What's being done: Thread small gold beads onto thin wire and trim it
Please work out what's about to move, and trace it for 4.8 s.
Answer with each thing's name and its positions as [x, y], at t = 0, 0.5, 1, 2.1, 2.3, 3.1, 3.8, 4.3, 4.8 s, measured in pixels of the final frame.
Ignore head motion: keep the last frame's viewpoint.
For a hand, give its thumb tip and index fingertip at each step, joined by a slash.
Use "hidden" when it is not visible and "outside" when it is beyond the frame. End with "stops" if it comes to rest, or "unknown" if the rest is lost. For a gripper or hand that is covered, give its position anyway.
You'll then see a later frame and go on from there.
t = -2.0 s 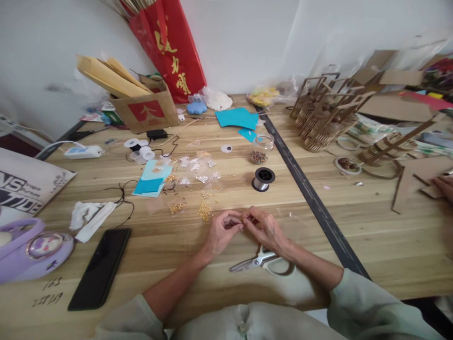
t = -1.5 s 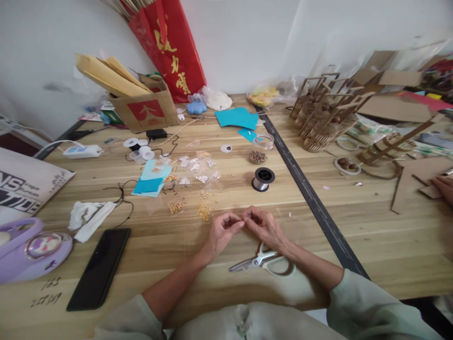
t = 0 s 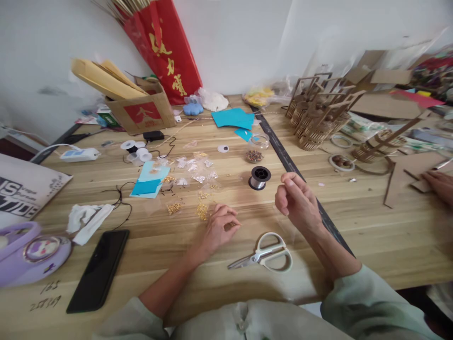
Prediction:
thin wire strand with beads: [282, 184] [281, 188] [280, 191] [278, 203] [280, 202] [279, 201] [280, 201] [276, 206] [275, 204]
left hand: [238, 225]/[239, 229] [236, 227]/[235, 224] [228, 223]/[228, 229] [221, 228]/[220, 233] [219, 228]/[219, 234] [215, 224]/[220, 228] [214, 228]/[216, 233] [205, 229]/[208, 234] [228, 221]/[229, 225]
right hand: [287, 180]/[283, 183] [286, 181]/[281, 185] [283, 185]/[280, 188] [283, 204]/[275, 204] [285, 200]/[277, 200] [285, 201]/[276, 199] [286, 200]/[279, 200] [278, 208]/[275, 209] [278, 201]/[272, 205]

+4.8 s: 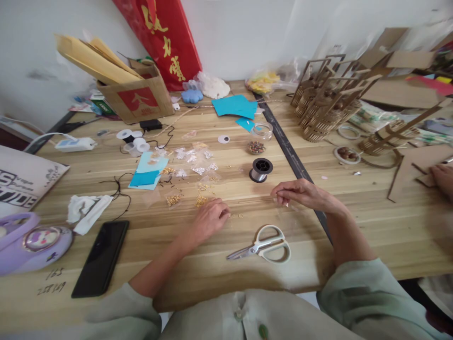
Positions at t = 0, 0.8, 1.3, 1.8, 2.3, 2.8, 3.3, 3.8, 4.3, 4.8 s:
thin wire strand with beads: [276, 197] [270, 193] [270, 193] [270, 194] [267, 192] [257, 194] [260, 193] [257, 198] [245, 197] [246, 200]
left hand: [227, 213]/[228, 217] [233, 212]/[233, 215] [236, 213]/[234, 212] [234, 213]/[235, 216] [238, 211]/[238, 213] [238, 213]/[240, 210] [234, 209]/[241, 211] [240, 212]/[243, 211] stops
right hand: [279, 194]/[273, 198] [272, 192]/[264, 194] [273, 192]/[266, 194] [273, 194]/[267, 196] [271, 192]/[263, 193] [259, 193]/[255, 196] [268, 197]/[265, 196] [262, 196]/[268, 204] [253, 192]/[252, 202] [249, 206]/[251, 202]

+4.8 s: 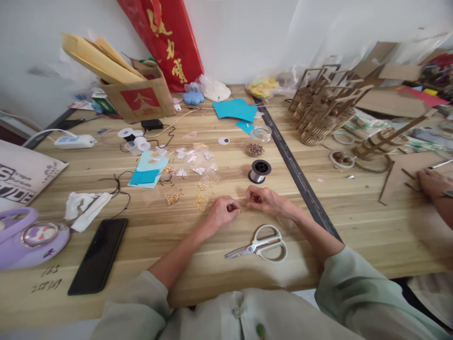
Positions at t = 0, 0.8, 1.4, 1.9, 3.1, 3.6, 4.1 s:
left hand: [238, 211]/[240, 212] [231, 207]/[233, 205] [223, 217]/[222, 221] [217, 216]/[218, 220] [215, 215]/[217, 218] [236, 209]/[238, 210] [237, 208]/[238, 210]
right hand: [248, 205]/[250, 202] [249, 210]/[250, 213] [248, 210]/[250, 212] [246, 210]/[246, 212] [245, 210]/[246, 212] [246, 210]/[244, 211] [244, 209]/[242, 210]

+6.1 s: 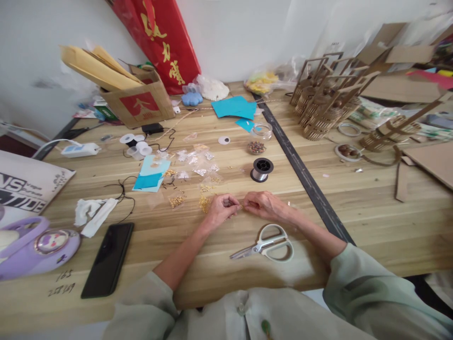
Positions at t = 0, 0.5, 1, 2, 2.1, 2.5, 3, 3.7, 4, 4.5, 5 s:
thin wire strand with beads: [242, 205] [242, 205] [242, 205] [242, 205] [242, 205] [242, 206] [241, 206] [250, 190] [253, 192] [241, 199] [240, 201]
right hand: [246, 207]/[248, 209] [246, 207]/[248, 208] [247, 206]/[250, 208] [248, 206]/[250, 208] [248, 206]/[250, 208] [245, 207]/[249, 209] [244, 206]/[246, 208] [270, 172]/[266, 182] [275, 168]/[275, 178] [246, 198]/[247, 198] [243, 198]/[242, 198]

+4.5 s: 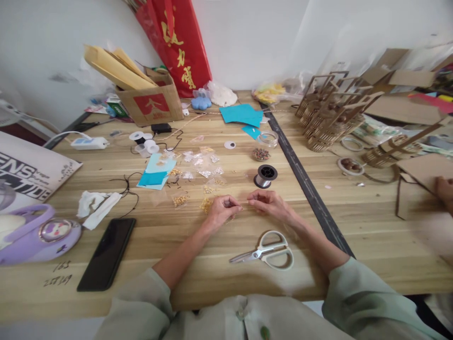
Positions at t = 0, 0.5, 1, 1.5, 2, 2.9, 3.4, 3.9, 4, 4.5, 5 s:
thin wire strand with beads: [245, 203] [244, 204] [244, 205] [242, 206] [243, 205] [242, 206] [254, 196] [261, 192] [253, 197] [241, 206] [240, 207]
right hand: [250, 202]/[250, 202] [247, 202]/[245, 202] [247, 202]/[248, 203] [246, 207]/[246, 207] [247, 208]/[246, 209] [245, 208]/[246, 210] [266, 185]/[266, 182] unknown

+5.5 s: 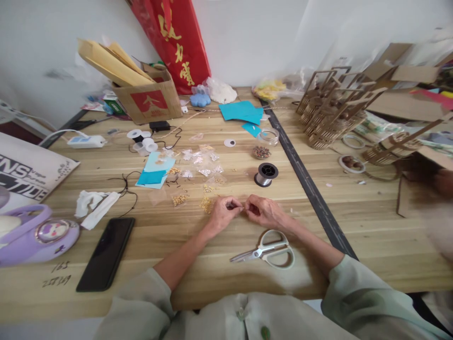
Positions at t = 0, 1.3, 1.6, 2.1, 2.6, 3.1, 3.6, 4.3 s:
left hand: [244, 210]/[243, 210] [239, 209]/[242, 209] [238, 206]/[240, 206] [242, 207]/[242, 205] [241, 203]/[239, 207] [241, 202]/[239, 205] [240, 202]/[236, 205] [238, 201]/[235, 204]
right hand: [250, 212]/[247, 212] [245, 210]/[246, 212] [249, 215]/[250, 218] [255, 209]/[256, 210] [249, 215]/[248, 218] [251, 233]/[250, 237] [258, 220]/[261, 228] [261, 227]/[256, 224]

